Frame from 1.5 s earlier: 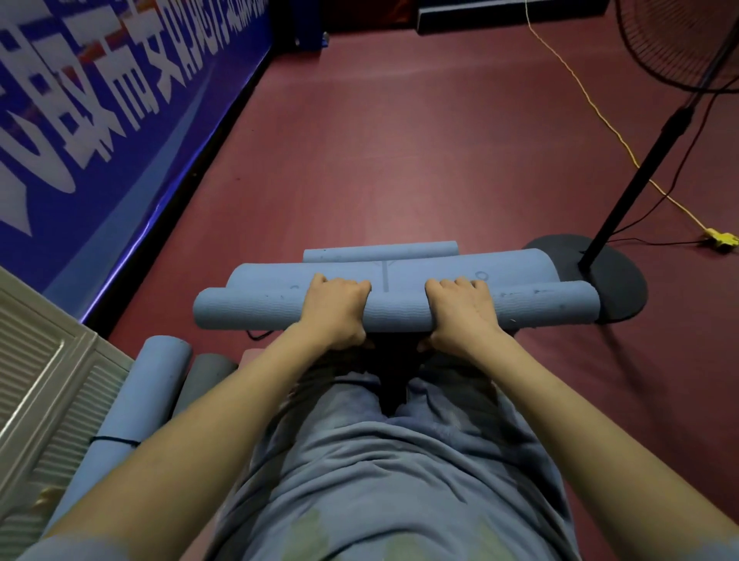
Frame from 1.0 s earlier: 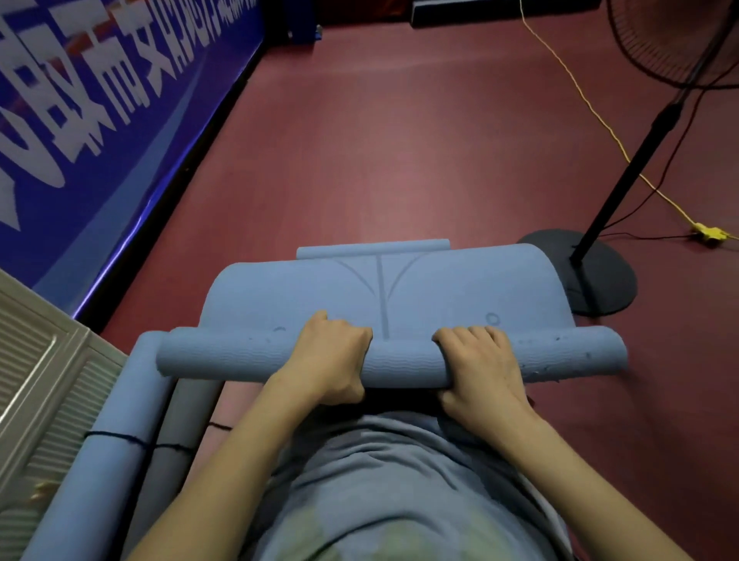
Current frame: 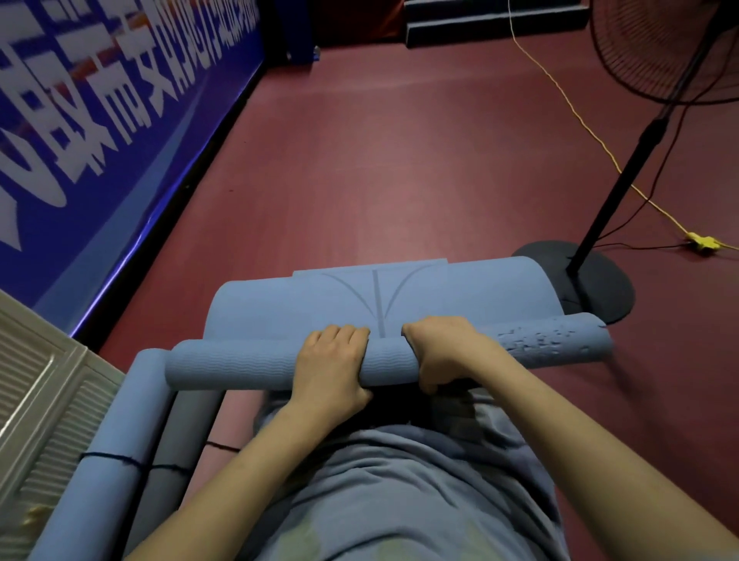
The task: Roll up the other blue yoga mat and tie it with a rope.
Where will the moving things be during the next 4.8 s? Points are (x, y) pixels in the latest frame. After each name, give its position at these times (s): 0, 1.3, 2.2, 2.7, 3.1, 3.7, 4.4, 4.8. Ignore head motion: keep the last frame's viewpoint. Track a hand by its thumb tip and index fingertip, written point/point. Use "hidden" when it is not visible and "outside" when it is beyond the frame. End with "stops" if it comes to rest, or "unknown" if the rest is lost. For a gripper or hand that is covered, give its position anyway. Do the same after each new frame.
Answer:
blue yoga mat: (388, 342) (385, 319) (386, 308) (380, 302) (377, 297) (382, 293) (382, 283) (379, 280)
left hand: (357, 393)/(359, 347) (366, 359)/(358, 324) (353, 327)/(359, 305) (364, 335)/(364, 303) (372, 328)/(362, 286) (364, 315)/(358, 280) (363, 314)/(358, 282) (375, 312)/(363, 270)
right hand: (431, 383)/(417, 352) (409, 352)/(395, 322) (394, 337)/(393, 301) (401, 326)/(400, 298) (392, 326)/(389, 287) (394, 329)/(395, 296) (400, 304)/(396, 276) (394, 302)/(391, 266)

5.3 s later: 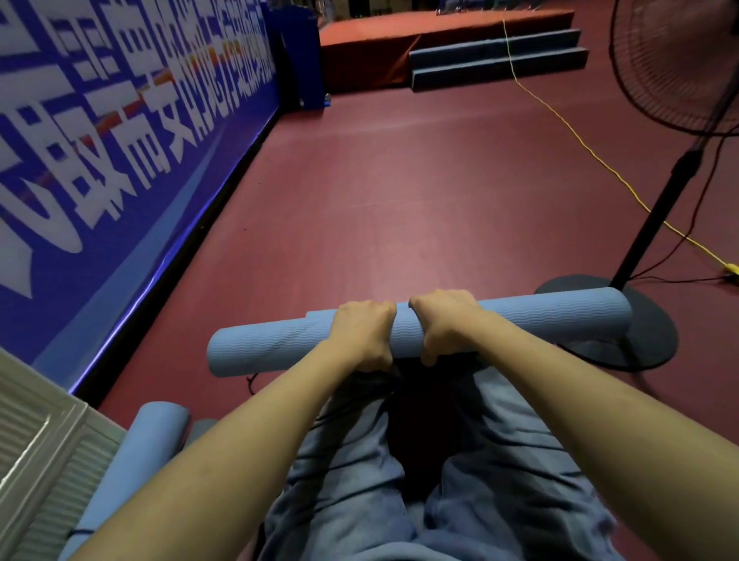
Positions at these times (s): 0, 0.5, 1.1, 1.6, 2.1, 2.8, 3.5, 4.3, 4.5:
blue yoga mat: (409, 329) (405, 326) (422, 440) (419, 421) (415, 405) (418, 384) (418, 366) (417, 354) (420, 348)
left hand: (386, 354)/(383, 318) (382, 360)/(382, 321) (389, 499)/(393, 457) (397, 504)/(393, 436) (417, 479)/(396, 392) (417, 440)/(395, 379) (405, 408)/(395, 365) (404, 390)/(393, 338) (405, 386)/(397, 338)
right hand: (424, 360)/(417, 319) (427, 342)/(418, 312) (473, 534)/(449, 463) (458, 480)/(435, 431) (439, 478)/(416, 406) (415, 433)/(417, 377) (414, 412)/(426, 363) (408, 391)/(411, 338) (427, 393)/(418, 329)

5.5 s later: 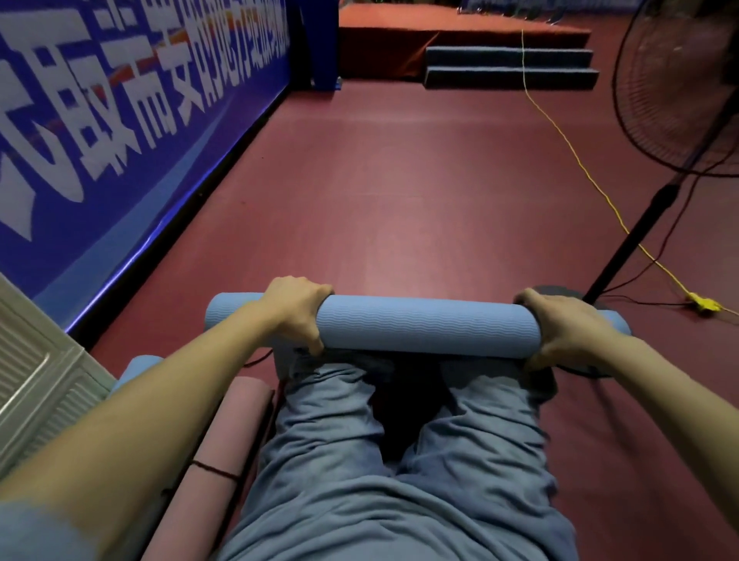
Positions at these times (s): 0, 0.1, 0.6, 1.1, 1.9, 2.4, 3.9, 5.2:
blue yoga mat: (416, 325) (417, 337) (412, 412) (408, 393) (397, 357) (411, 350) (421, 363) (425, 374)
left hand: (319, 355)/(324, 309) (317, 368)/(319, 320) (290, 479)/(296, 409) (309, 458)/(327, 377) (329, 423)/(322, 330) (333, 396)/(332, 328) (340, 358)/(333, 330) (343, 420)/(324, 365)
right hand: (529, 373)/(515, 313) (541, 389)/(524, 321) (561, 503)/(545, 423) (492, 425)/(517, 393) (470, 340)/(494, 346) (500, 401)/(503, 348) (494, 434)/(501, 365) (509, 431)/(495, 367)

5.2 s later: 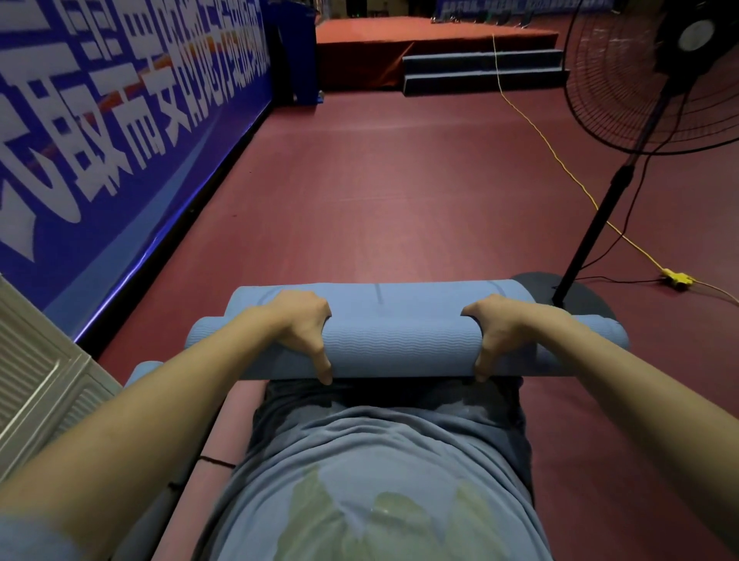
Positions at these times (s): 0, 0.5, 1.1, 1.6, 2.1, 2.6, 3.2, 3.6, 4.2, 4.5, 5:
blue yoga mat: (402, 338) (401, 337) (397, 327) (397, 322) (408, 359) (403, 346) (401, 334) (404, 337) (408, 362) (403, 346) (403, 334)
left hand: (332, 381)/(314, 339) (334, 376)/(319, 340) (337, 343)/(326, 307) (334, 368)/(325, 311) (341, 414)/(327, 360) (338, 384)/(348, 315) (339, 396)/(338, 308) (341, 385)/(333, 329) (349, 421)/(339, 367) (347, 389)/(348, 350) (354, 382)/(336, 330)
right hand: (476, 379)/(465, 330) (467, 382)/(459, 322) (458, 352)/(468, 323) (463, 363)/(464, 314) (497, 417)/(487, 361) (473, 391)/(472, 332) (459, 398)/(463, 323) (479, 386)/(476, 334) (488, 424)/(475, 357) (466, 394)/(473, 331) (461, 402)/(467, 328)

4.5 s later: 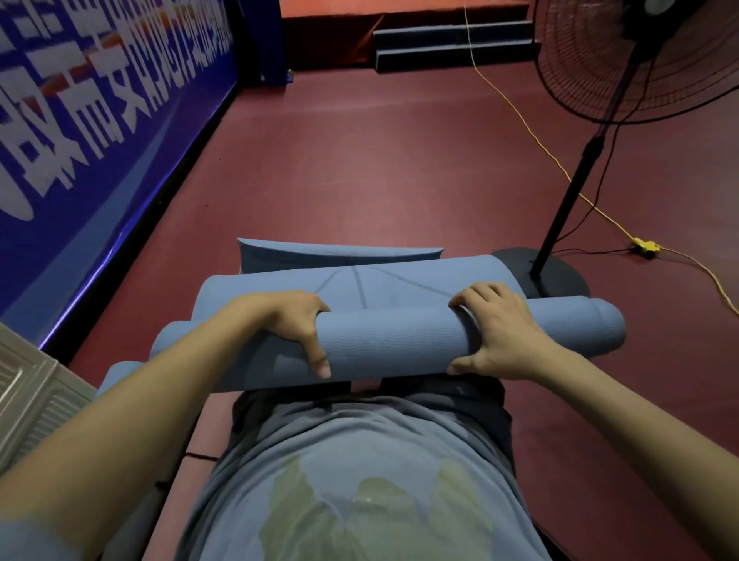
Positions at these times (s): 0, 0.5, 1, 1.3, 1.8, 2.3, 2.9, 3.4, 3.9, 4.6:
blue yoga mat: (381, 329) (381, 317) (381, 320) (385, 331) (381, 316) (383, 306) (384, 300) (391, 328) (383, 302) (374, 287)
left hand: (325, 376)/(326, 336) (333, 368)/(313, 317) (330, 374)/(321, 318) (336, 383)/(328, 340) (332, 359)/(348, 301) (336, 337)/(328, 300) (329, 355)/(321, 298) (336, 395)/(322, 346) (329, 338)/(343, 262) (337, 349)/(335, 282)
right hand: (446, 372)/(450, 309) (441, 380)/(445, 307) (449, 363)/(440, 303) (468, 379)/(448, 325) (450, 357)/(449, 303) (438, 304)/(442, 282) (439, 347)/(437, 286) (467, 388)/(453, 320) (448, 330)/(455, 307) (436, 343)/(431, 282)

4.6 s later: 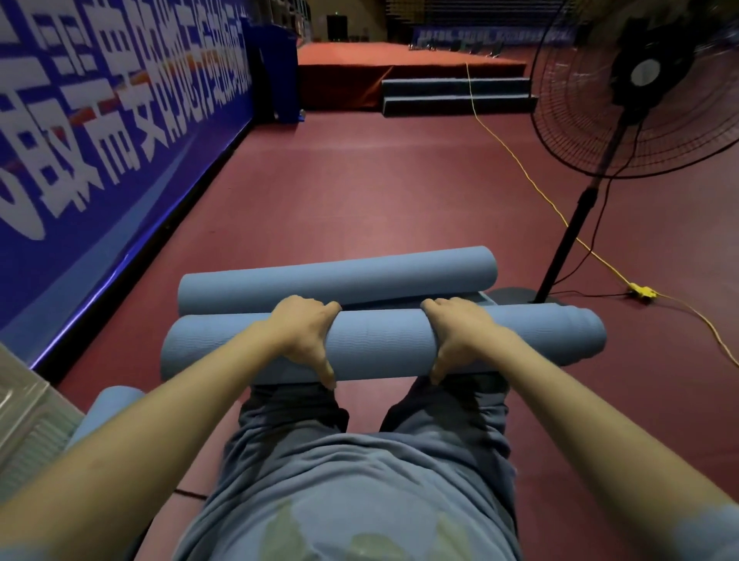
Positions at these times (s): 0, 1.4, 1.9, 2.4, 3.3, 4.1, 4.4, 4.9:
blue yoga mat: (374, 326) (386, 351) (389, 342) (391, 359) (402, 343) (467, 93) (412, 144) (357, 314)
left hand: (335, 387)/(336, 319) (347, 323)/(343, 326) (325, 389)/(338, 316) (341, 396)/(344, 361) (347, 291)/(307, 308) (372, 207)/(367, 131) (384, 245)/(366, 179) (359, 357)/(347, 308)
right hand: (434, 386)/(430, 323) (410, 363)/(436, 355) (401, 399)/(421, 347) (425, 390)/(425, 340) (385, 354)/(398, 346) (380, 204)/(420, 177) (378, 263)/(407, 213) (364, 328)/(374, 267)

